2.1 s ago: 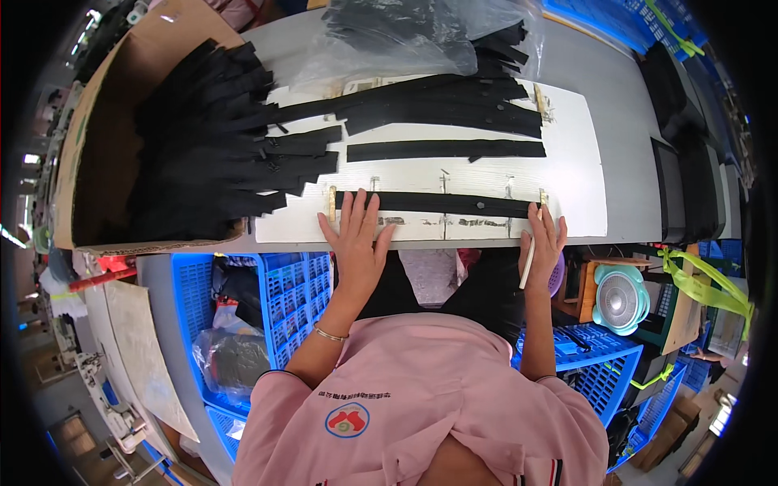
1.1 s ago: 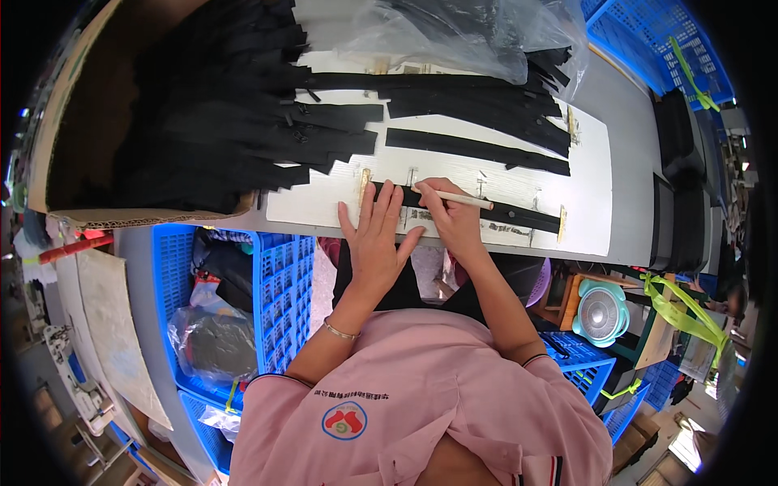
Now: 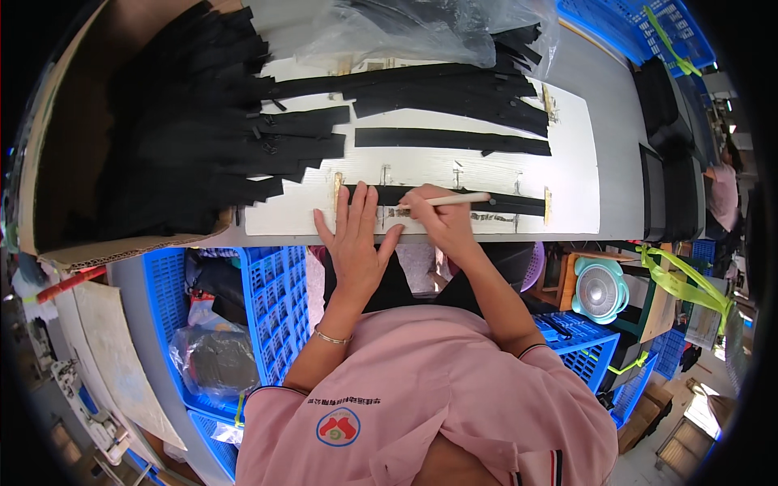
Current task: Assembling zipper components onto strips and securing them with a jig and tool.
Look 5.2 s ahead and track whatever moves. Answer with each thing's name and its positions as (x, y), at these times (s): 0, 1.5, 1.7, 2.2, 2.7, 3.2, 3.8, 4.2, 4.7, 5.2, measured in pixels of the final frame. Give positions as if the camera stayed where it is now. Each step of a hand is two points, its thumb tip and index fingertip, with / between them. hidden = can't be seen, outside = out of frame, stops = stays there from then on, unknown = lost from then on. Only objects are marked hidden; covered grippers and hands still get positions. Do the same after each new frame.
white marking pencil: (445, 200) (491, 197) (495, 200) (486, 201) (548, 203) (537, 204) (550, 210) (556, 209) (539, 205) (524, 187)
black zipper strip: (445, 198) (446, 200) (446, 200) (449, 198) (457, 198) (451, 201) (450, 200) (451, 139) (460, 143) (460, 143)
black zipper strip: hidden hidden hidden hidden hidden hidden hidden hidden (239, 144) (281, 139)
left hand: (397, 228)/(372, 191) (445, 209)/(447, 201) (444, 208)/(446, 201) (442, 209)/(443, 201) (469, 212)/(474, 203) (498, 212)/(502, 204) (488, 222)/(495, 198) (481, 169)/(484, 140) (307, 161)/(299, 146) (339, 144)/(332, 137)
right hand: (413, 198)/(409, 204) (466, 189)/(461, 191) (466, 191)/(464, 198) (464, 197)/(467, 209) (527, 191)/(518, 195) (520, 192)/(512, 194) (528, 200)/(518, 209) (540, 193)/(527, 198) (522, 192)/(513, 195) (514, 176)/(509, 175)

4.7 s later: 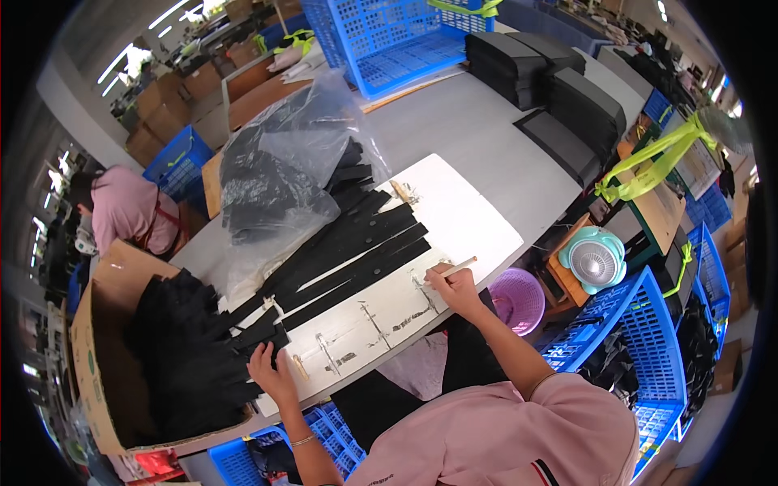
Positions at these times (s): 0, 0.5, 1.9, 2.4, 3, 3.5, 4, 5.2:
white marking pencil: (451, 270) (431, 267) (431, 301) (427, 315) (436, 311) (447, 302) (452, 306) (355, 332)
black zipper strip: (231, 362) (248, 350) (368, 311) (368, 315) (368, 320) (373, 316) (377, 318) (371, 326)
left hand: (280, 353)/(269, 345) (286, 334)/(281, 331) (342, 345)/(325, 336) (336, 353)/(321, 341) (332, 366)/(307, 356) (328, 370)/(308, 358) (350, 372)/(326, 353) unknown
right hand: (429, 274)/(427, 280) (414, 269)/(413, 270) (417, 298)/(418, 278) (413, 310)/(416, 289) (421, 308)/(422, 290) (434, 299)/(431, 283) (438, 296)/(428, 280) (333, 340)/(334, 339)

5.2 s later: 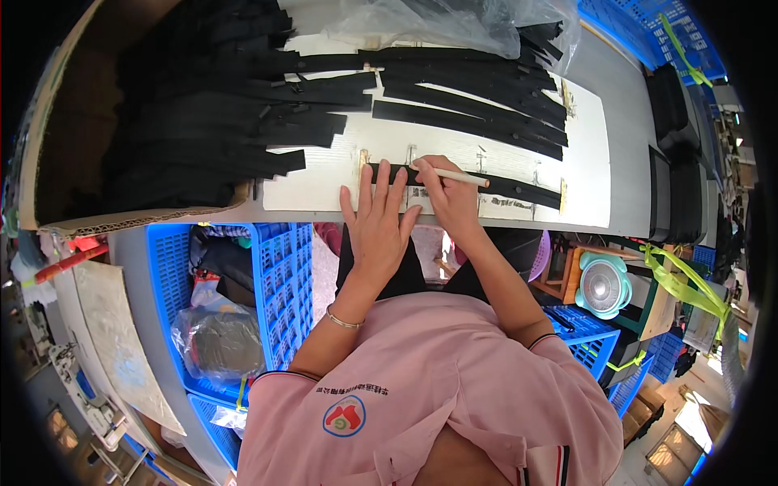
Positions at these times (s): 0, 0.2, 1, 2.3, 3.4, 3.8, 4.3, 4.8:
white marking pencil: (451, 175) (449, 174) (470, 202) (509, 208) (509, 189) (507, 192) (535, 247) (530, 243)
right hand: (421, 166)/(417, 165) (421, 167)/(417, 166) (435, 181)/(431, 176) (490, 195)/(497, 181) (488, 175)/(482, 178) (482, 186)/(479, 191) (519, 215)/(526, 203) (527, 216)/(542, 199)

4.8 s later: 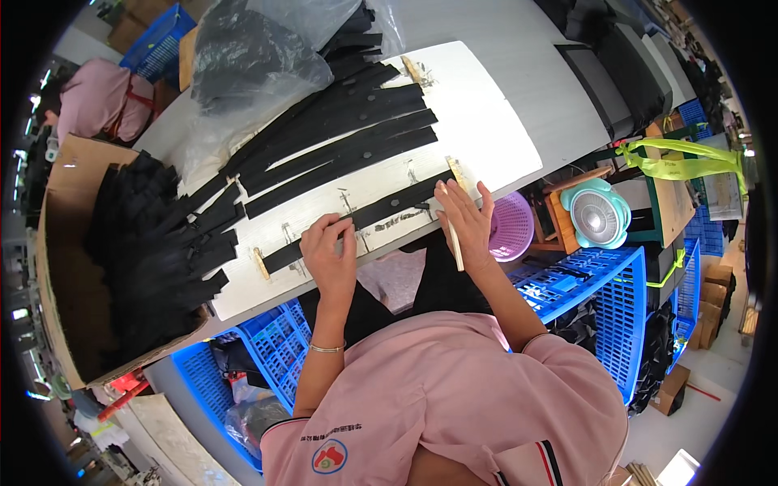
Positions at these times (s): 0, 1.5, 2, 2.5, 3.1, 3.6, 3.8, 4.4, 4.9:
white marking pencil: (455, 237) (449, 176) (452, 177) (464, 170) (479, 168) (475, 166) (475, 166) (448, 234) (472, 219)
black zipper strip: (360, 219) (358, 221) (358, 220) (354, 219) (328, 145) (335, 165) stops
black zipper strip: hidden hidden hidden hidden (184, 238) (176, 240) (176, 244) (326, 247) (347, 225)
left hand: (351, 230)/(347, 223) (414, 203)/(412, 196) (415, 202)/(411, 197) (414, 204)/(410, 190) (380, 152)/(363, 129) (220, 224)/(214, 208) (222, 220)/(222, 209) (412, 210)/(407, 189) (355, 253)/(336, 229)
right hand: (442, 211)/(439, 190) (424, 177)/(422, 180) (428, 179)/(427, 188) (436, 176)/(432, 192) (453, 164)/(443, 175) (448, 162)/(440, 174) (450, 163)/(441, 172) (430, 218)/(420, 194) (457, 200)/(448, 172)

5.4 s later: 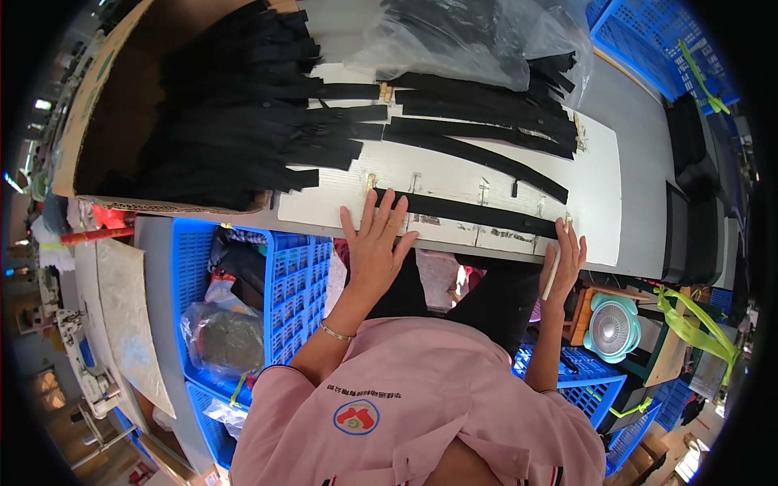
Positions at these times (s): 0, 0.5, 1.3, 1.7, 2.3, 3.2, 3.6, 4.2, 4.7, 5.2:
white marking pencil: (552, 270) (463, 199) (453, 206) (459, 209) (516, 217) (510, 222) (566, 233) (558, 225) (560, 225) (575, 239)
black zipper strip: (472, 213) (472, 215) (469, 213) (469, 213) (470, 213) (474, 212) (471, 212) (471, 213) (470, 213) (469, 196)
left hand: (411, 235)/(404, 199) (416, 234)/(408, 199) (415, 234)/(406, 200) (413, 234)/(404, 200) (408, 234)/(402, 200) (467, 222)/(469, 215) (464, 222)/(465, 216) (524, 230)/(526, 223) (523, 228)/(525, 223) (510, 222)/(516, 204)
right hand: (551, 244)/(557, 223) (433, 190)/(426, 190) (423, 203)/(420, 208) (428, 207)/(423, 211) (491, 203)/(486, 205) (486, 212)/(484, 219) (542, 220)/(530, 225) (544, 213)/(535, 214) (543, 217)/(534, 225) (558, 222)/(546, 227)

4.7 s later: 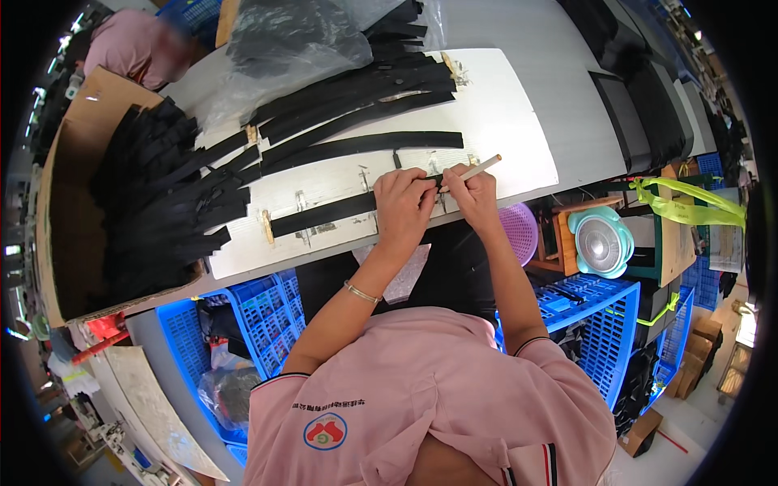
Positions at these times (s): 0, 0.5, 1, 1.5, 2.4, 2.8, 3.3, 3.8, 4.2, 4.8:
white marking pencil: (472, 171) (496, 177) (494, 174) (487, 173) (487, 215) (490, 222) (458, 217) (349, 196) (351, 197) (356, 200)
black zipper strip: (372, 202) (369, 185) (367, 151) stops
black zipper strip: hidden hidden hidden (190, 207) (367, 194) (372, 197) (370, 201) stops
left hand: (432, 192)/(431, 187) (416, 192)/(415, 172) (288, 206)/(291, 177) (254, 195)/(252, 195) (389, 226)/(374, 198) (337, 236)/(313, 211) (330, 244)/(304, 218) stops
right hand: (448, 171)/(446, 183) (469, 169)/(460, 179) (467, 165)/(459, 173) (461, 166)/(454, 174) (471, 200)/(471, 177) (480, 195)/(476, 175) (435, 193)/(430, 174) (320, 203)/(321, 206) (322, 201)/(323, 204) (326, 211)/(328, 219)

